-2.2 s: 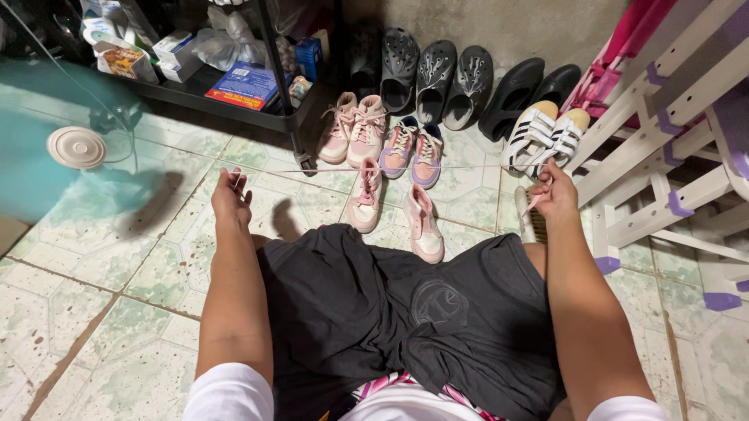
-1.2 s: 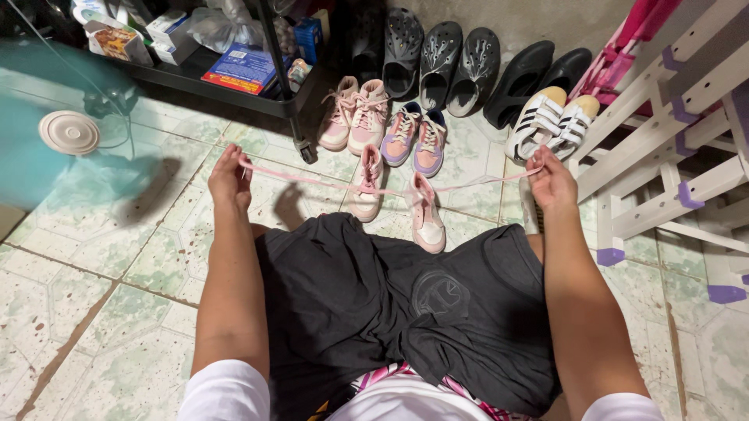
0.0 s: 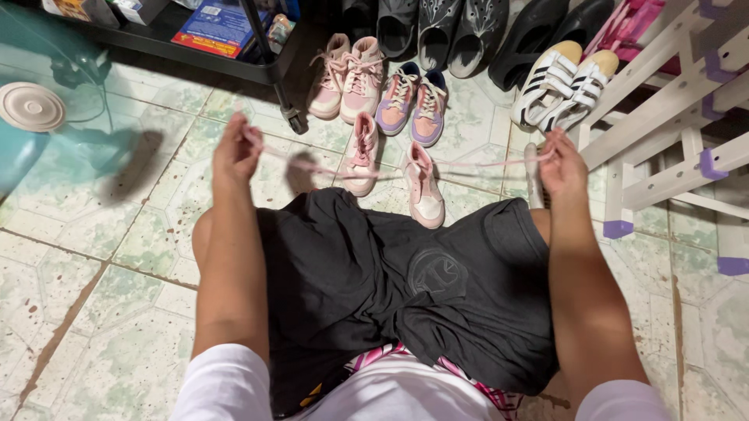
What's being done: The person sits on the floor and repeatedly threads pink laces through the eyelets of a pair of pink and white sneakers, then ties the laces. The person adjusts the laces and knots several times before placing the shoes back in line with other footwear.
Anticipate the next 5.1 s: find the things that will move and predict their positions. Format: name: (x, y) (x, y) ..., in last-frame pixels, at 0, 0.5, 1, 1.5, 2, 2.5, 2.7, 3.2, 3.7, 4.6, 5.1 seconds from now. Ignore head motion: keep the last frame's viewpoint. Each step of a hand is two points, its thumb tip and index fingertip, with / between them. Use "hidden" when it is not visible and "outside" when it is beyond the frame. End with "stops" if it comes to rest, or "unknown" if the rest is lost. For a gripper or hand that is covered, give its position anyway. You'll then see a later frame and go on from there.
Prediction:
pink shoelace: (392, 175) (394, 218) (393, 235) (394, 235) (401, 235) (404, 233) (406, 232) (412, 229) (358, 222) (408, 228) (404, 233)
left hand: (236, 117)/(241, 118) (302, 114)/(308, 107) (396, 194)/(396, 193) (406, 198)/(402, 188) (404, 190)/(400, 192) (406, 195)/(403, 195) (407, 195)/(404, 196) (412, 194)/(408, 193) (415, 191)/(408, 188) (406, 194)/(411, 189) (403, 192)/(404, 189)
right hand: (559, 136)/(556, 129) (544, 137)/(542, 135) (446, 189)/(447, 187) (442, 191)/(443, 189) (439, 192)/(440, 191) (442, 192)/(441, 189) (440, 191)/(441, 189) (439, 191)/(442, 192) (435, 191)/(436, 188) (427, 193)/(421, 190) (428, 196)/(426, 193)

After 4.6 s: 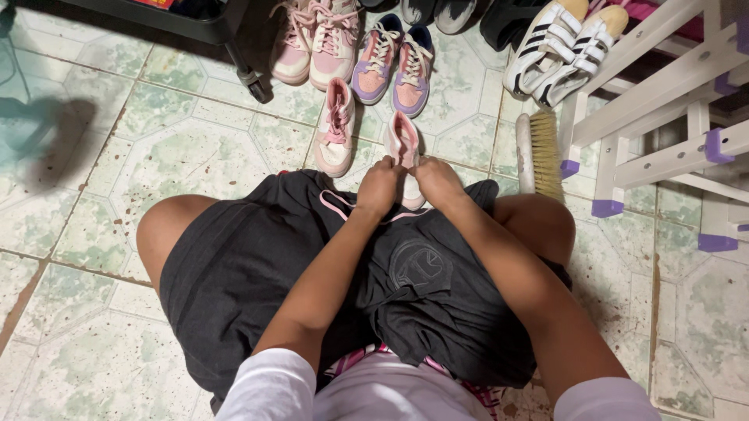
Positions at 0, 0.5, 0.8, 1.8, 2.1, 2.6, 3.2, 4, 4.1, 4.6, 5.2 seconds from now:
pink shoelace: (398, 215) (393, 218) (388, 220) (385, 224) (384, 224) (385, 225) (390, 225) (385, 226) (385, 226) (383, 226) (399, 187)
pink and white sneaker: (406, 160) (406, 153) (402, 156) (402, 160) (399, 154) (400, 155) (400, 155) (402, 151) (404, 150) (383, 153) (388, 145)
left hand: (396, 177)/(401, 172) (392, 173)/(393, 169) (386, 170)/(387, 165) (390, 156)/(391, 159) (384, 159)/(383, 152) (396, 168)/(378, 139) (386, 168)/(380, 164) (384, 160)/(378, 162) (384, 158)/(378, 160) (363, 161)/(360, 160) (393, 181)/(393, 177)
right hand: (419, 176)/(412, 172) (420, 178)/(417, 174) (413, 172)/(411, 173) (404, 162)/(402, 161) (392, 168)/(387, 159) (392, 162)/(388, 159) (392, 167)/(389, 163) (393, 160)/(390, 157) (395, 158)/(391, 156) (407, 149)/(403, 143) (394, 150)/(391, 145)

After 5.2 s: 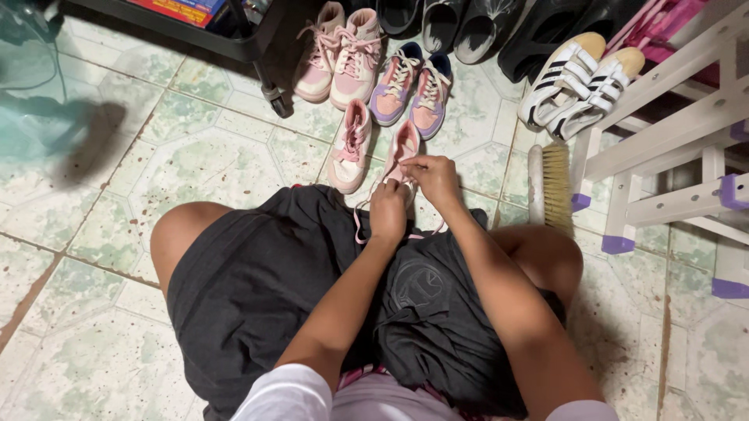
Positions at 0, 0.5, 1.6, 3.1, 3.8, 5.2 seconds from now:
pink shoelace: (410, 205) (405, 183) (412, 105) (407, 92) (408, 100) (380, 169)
left hand: (404, 198)/(405, 194) (401, 205)/(398, 207) (410, 203)/(370, 186) (423, 79)/(421, 59) (356, 101)/(337, 63) (376, 170)/(368, 164)
right hand: (407, 168)/(405, 164) (409, 109)/(406, 104) (451, 19)/(448, 14) outside (415, 162)/(413, 162) (392, 176)/(393, 173)

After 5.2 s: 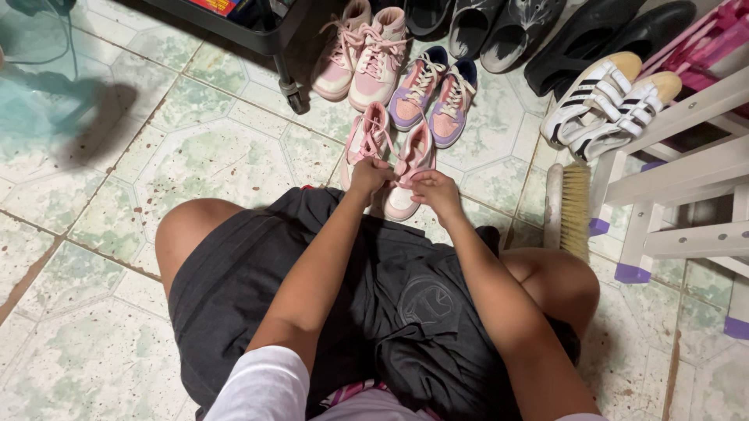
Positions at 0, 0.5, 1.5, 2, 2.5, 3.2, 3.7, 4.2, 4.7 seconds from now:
pink shoelace: (400, 173) (405, 162) (402, 164) (416, 172) (438, 164) (443, 148) (441, 125) (446, 133) (438, 136)
left hand: (395, 174)/(388, 167) (403, 169)/(400, 163) (395, 162)/(391, 165) (408, 153)/(411, 144) (407, 168)/(413, 167) (452, 147)/(452, 133) (450, 84)/(448, 64) (450, 89)/(469, 51) (448, 80)/(455, 93)
right hand: (412, 183)/(413, 179) (414, 176)/(415, 174) (428, 172)/(428, 172) (430, 165)/(434, 156) (460, 132)/(456, 125) (458, 114)/(453, 105) (460, 98)/(457, 84) (469, 87)/(458, 87) (460, 99)/(453, 96)

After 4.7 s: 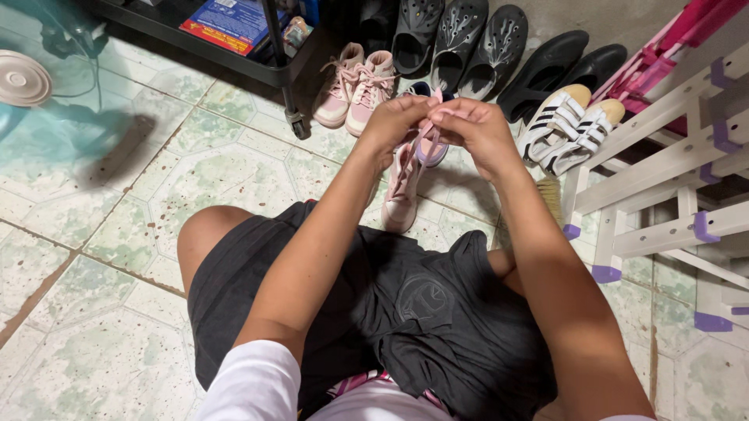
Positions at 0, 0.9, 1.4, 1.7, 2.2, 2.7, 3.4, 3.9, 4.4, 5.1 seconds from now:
pink shoelace: (424, 146) (408, 193) (406, 201) (408, 203) (412, 202) (411, 200) (408, 198) (403, 194) (406, 197) (412, 194)
left hand: (429, 102)/(436, 112) (290, 112)/(293, 112) (383, 173)/(384, 173) (389, 186)/(386, 186) (393, 182)/(394, 182) (402, 190)/(393, 180) (392, 185)/(388, 178) (388, 187)/(388, 181) (393, 191)/(390, 177) (407, 193)/(410, 189)
right hand: (439, 114)/(434, 112) (562, 161)/(556, 154) (464, 171)/(457, 165) (434, 187)/(429, 184) (425, 194)/(424, 190) (420, 193)/(418, 191) (420, 196)/(418, 195) (411, 190)/(413, 182) (421, 179)/(415, 182) (413, 196)/(427, 189)

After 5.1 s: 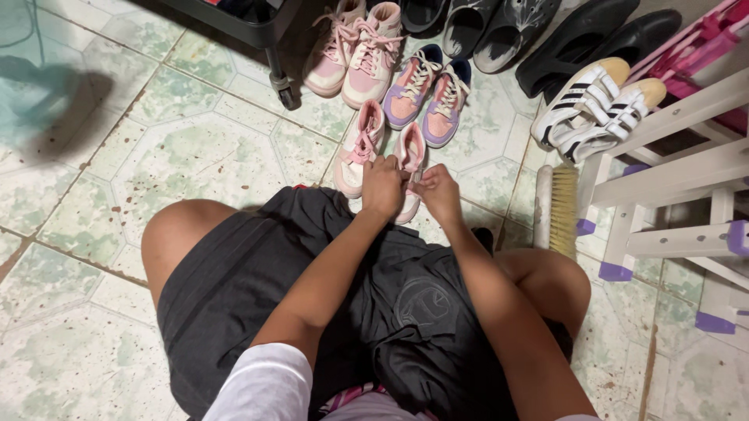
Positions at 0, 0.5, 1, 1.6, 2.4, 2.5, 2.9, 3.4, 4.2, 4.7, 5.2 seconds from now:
pink shoelace: (411, 181) (412, 175) (408, 183) (411, 184) (419, 191) (418, 193) (419, 193) (408, 183) (421, 161) (426, 142) (419, 143)
pink and white sneaker: (408, 172) (409, 173) (406, 176) (411, 179) (407, 187) (406, 187) (414, 178) (409, 175) (412, 173) (410, 178) (404, 176)
left hand: (406, 182)/(409, 176) (402, 178)/(400, 176) (404, 176)/(396, 179) (393, 167)/(386, 172) (417, 169)/(408, 167) (414, 167)/(407, 164) (406, 167)/(399, 165) (421, 212)/(386, 185) (416, 214)/(388, 190) (413, 220)/(386, 195) (413, 218)/(379, 195)
right hand: (412, 183)/(428, 175) (418, 185)/(422, 176) (416, 185)/(418, 179) (426, 186)/(427, 182) (421, 168)/(420, 163) (419, 174)/(418, 163) (417, 167)/(412, 162) (412, 163)/(409, 161) (474, 58)/(469, 57) (485, 20)/(481, 20) (473, 25)/(470, 22)

